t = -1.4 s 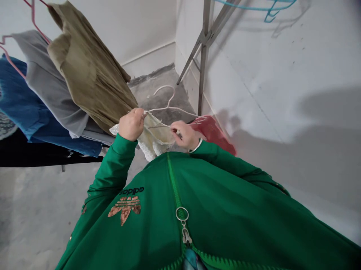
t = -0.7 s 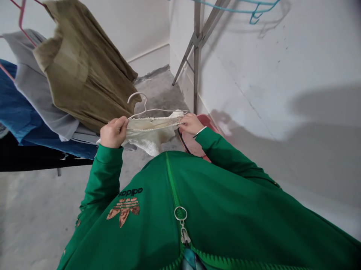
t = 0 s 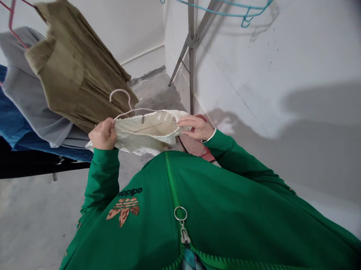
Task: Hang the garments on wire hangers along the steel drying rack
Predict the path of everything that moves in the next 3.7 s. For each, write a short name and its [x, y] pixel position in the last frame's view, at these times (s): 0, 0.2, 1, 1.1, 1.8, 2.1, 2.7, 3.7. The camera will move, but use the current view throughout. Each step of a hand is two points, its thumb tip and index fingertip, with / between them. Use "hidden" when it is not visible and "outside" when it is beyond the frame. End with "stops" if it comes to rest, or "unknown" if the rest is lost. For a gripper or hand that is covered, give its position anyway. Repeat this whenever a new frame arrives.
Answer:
cream lace top: [144, 133] [145, 132] [156, 127] [159, 126] [164, 124] [164, 123] [162, 122] [173, 134]
pale pink wire hanger: [131, 110] [133, 111] [153, 94] [155, 93] [161, 86] [161, 88] [160, 87] [168, 103]
left hand: [113, 122]/[114, 123] [112, 122]/[114, 122] [121, 123]/[120, 121] [121, 126]/[119, 126] [124, 118]/[122, 118] [118, 116]/[119, 119] [119, 112]/[118, 109] [124, 115]/[124, 115]
right hand: [181, 129]/[179, 125] [184, 118]/[181, 104] [181, 101]/[178, 101] [185, 99]/[181, 99] [192, 95]/[187, 96] [193, 94]/[189, 96] [190, 96]/[186, 97] [205, 127]/[204, 130]

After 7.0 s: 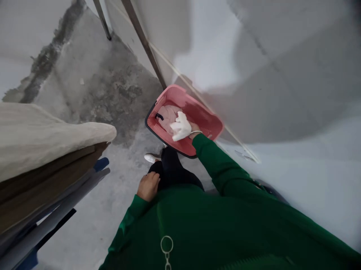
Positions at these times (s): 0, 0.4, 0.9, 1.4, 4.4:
white knit top: hidden hidden [83, 259] outside outside
left hand: [158, 179]/[159, 179] [160, 170]/[166, 172] [40, 227]/[92, 190] outside/[108, 250] unknown

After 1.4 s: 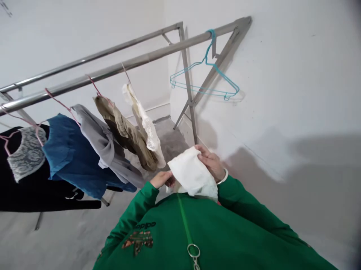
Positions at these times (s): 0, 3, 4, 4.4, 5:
white knit top: [192, 174] [143, 169] [199, 154] [208, 159] [196, 160]
left hand: [176, 171]/[176, 179] [120, 154]/[128, 143] [183, 179]/[189, 172] [184, 168]/[184, 161] [161, 165]/[159, 156]
right hand: [197, 155]/[194, 149] [163, 177]/[158, 158] unknown

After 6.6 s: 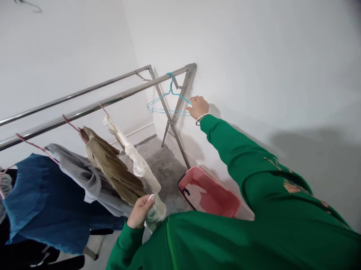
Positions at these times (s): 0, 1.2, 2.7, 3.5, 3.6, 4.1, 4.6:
white knit top: [155, 212] [160, 205] [165, 205] [155, 198] [155, 198] [160, 199] [166, 186]
blue wire hanger: [171, 99] [175, 93] [176, 190] [167, 180] [168, 180] [159, 182] [161, 176]
left hand: [156, 197]/[157, 205] [156, 193]/[159, 195] [161, 192]/[160, 191] [151, 187]/[152, 189] [151, 187]/[152, 190] [145, 191]/[145, 190] [146, 184]/[146, 182]
right hand: [187, 107]/[190, 102] [191, 101]/[190, 107] [171, 187]/[172, 184] [167, 204]/[158, 195] [168, 207]/[160, 200] [188, 190]/[185, 191] [191, 186]/[188, 172]

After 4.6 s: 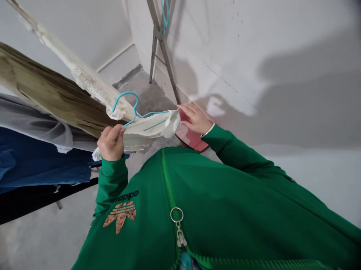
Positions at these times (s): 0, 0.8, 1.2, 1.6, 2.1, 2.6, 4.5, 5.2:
white knit top: [149, 127] [163, 130] [166, 125] [164, 123] [185, 138] [180, 112] [120, 62] [120, 62]
blue wire hanger: [136, 117] [165, 104] [160, 106] [150, 108] [173, 117] [164, 62] hidden hidden
left hand: [123, 128]/[124, 126] [127, 134]/[127, 132] [134, 130]/[137, 132] [123, 130]/[125, 134] [135, 133]/[135, 130] [144, 139]/[146, 137] [172, 156]/[173, 157] [165, 159]/[166, 160]
right hand: [178, 123]/[176, 108] [192, 107]/[189, 108] [191, 107]/[188, 109] [201, 107]/[198, 108] [205, 127]/[205, 132] [199, 93]/[196, 98] unknown

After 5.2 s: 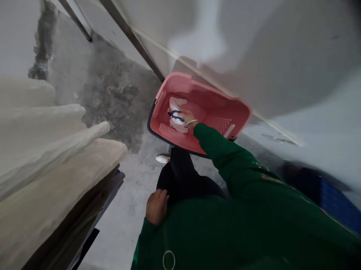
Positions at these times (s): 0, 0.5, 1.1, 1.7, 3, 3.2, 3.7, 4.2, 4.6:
white garment with blue trim: [178, 116] hidden hidden hidden hidden hidden outside hidden hidden
left hand: [165, 195]/[167, 191] outside/[157, 249] outside outside unknown

